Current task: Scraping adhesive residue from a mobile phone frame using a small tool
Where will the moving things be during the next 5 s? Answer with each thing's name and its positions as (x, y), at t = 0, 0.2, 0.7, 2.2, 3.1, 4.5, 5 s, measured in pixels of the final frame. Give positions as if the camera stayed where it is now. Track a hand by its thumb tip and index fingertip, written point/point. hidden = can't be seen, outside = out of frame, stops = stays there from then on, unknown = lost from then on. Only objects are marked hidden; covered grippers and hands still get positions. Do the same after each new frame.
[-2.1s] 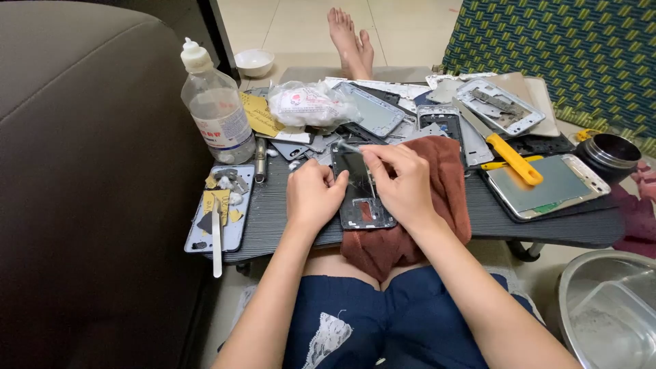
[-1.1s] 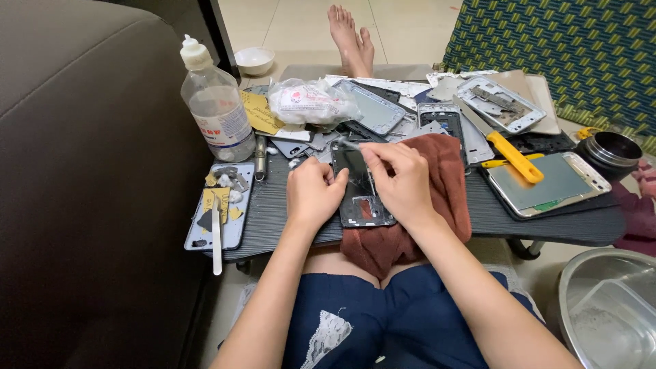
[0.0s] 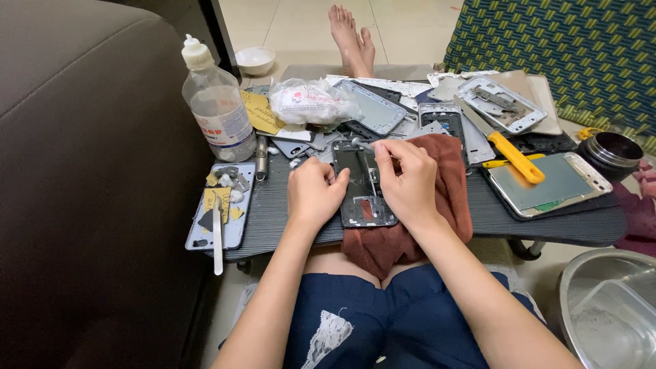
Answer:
black phone frame: (362, 184) (363, 185) (363, 184) (359, 171) (339, 145) stops
small gray screwdriver: (368, 146) (370, 147) (374, 146) (397, 141) (364, 150) (361, 143) (361, 133)
left hand: (345, 174)/(330, 195) (345, 174)/(330, 195) (346, 175)/(330, 196) (337, 155)/(331, 182) (329, 146)/(319, 155) stops
right hand: (377, 143)/(369, 147) (382, 142)/(373, 147) (387, 140)/(377, 144) (407, 137)/(391, 138) (373, 151)/(367, 153) (364, 157)/(354, 153) (371, 154)/(360, 139)

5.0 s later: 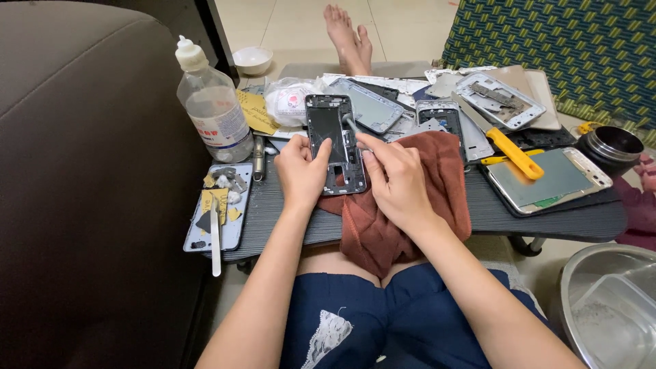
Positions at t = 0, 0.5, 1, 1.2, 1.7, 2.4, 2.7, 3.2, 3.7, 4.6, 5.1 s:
small gray screwdriver: (357, 130) (356, 131) (375, 165) (376, 163) (377, 164) (379, 165) (376, 165) (379, 166) (380, 165) stops
right hand: (367, 151)/(355, 137) (368, 150)/(356, 133) (378, 145)/(374, 159) (357, 165)/(360, 167) (358, 161)/(358, 168) (359, 160)/(360, 173) (358, 159)/(358, 172) (360, 160)/(361, 178) (361, 158)/(360, 175) stops

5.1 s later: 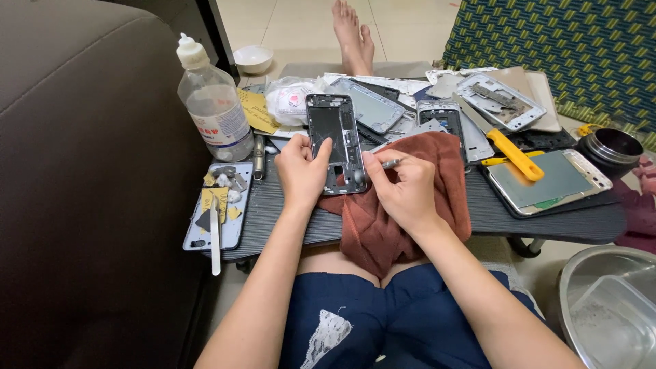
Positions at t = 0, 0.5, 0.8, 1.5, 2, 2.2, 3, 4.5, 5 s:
small gray screwdriver: (385, 166) (385, 166) (385, 167) (380, 172) (379, 174) (381, 172) (384, 174) (389, 174) (382, 180)
right hand: (366, 154)/(365, 175) (363, 153)/(362, 174) (363, 153)/(365, 177) (352, 167)/(360, 185) (355, 167)/(360, 191) (354, 163)/(356, 180) (354, 163)/(358, 185) (360, 154)/(368, 185) (353, 171)/(361, 188)

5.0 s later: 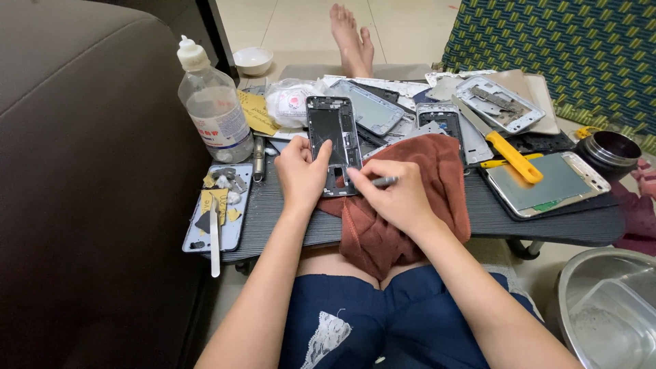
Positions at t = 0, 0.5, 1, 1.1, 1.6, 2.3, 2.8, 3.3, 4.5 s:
small gray screwdriver: (381, 181) (391, 184) (395, 179) (398, 181) (396, 181) (395, 183) (392, 182) (394, 179) (384, 177)
right hand: (352, 172)/(361, 189) (357, 161)/(362, 187) (360, 161)/(365, 190) (357, 161)/(360, 184) (356, 166)/(363, 186) (359, 167)/(366, 189) (359, 161)/(363, 188) (361, 157)/(365, 186) (351, 170)/(353, 166)

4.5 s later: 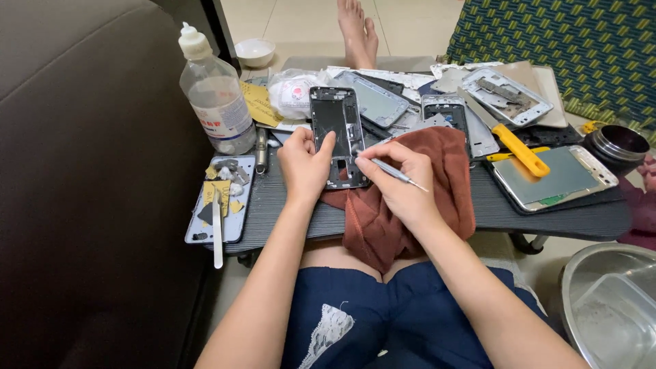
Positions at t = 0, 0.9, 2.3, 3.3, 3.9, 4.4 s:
small gray screwdriver: (388, 169) (366, 183) (372, 179) (385, 161) stops
right hand: (355, 162)/(357, 158) (340, 181)/(339, 183) (346, 178)/(343, 174) (359, 155)/(360, 178) (360, 151)/(357, 174) (363, 150)/(361, 170)

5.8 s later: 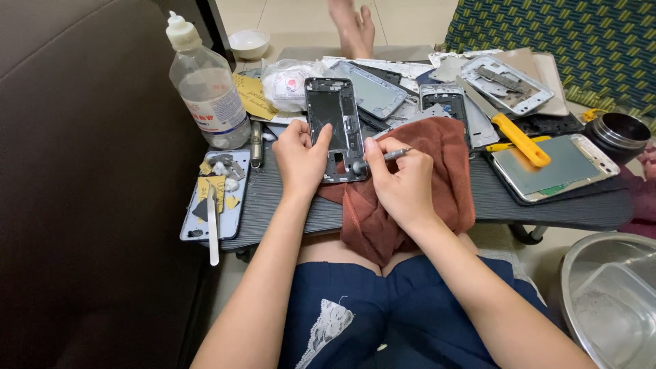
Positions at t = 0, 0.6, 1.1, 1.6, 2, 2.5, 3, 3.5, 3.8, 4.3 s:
right hand: (366, 141)/(363, 165) (361, 142)/(360, 163) (362, 144)/(362, 168) (365, 140)/(364, 164) (354, 149)/(357, 175) (371, 141)/(369, 171) (359, 143)/(354, 173) (377, 138)/(367, 167) (365, 142)/(361, 171) (374, 138)/(366, 169)

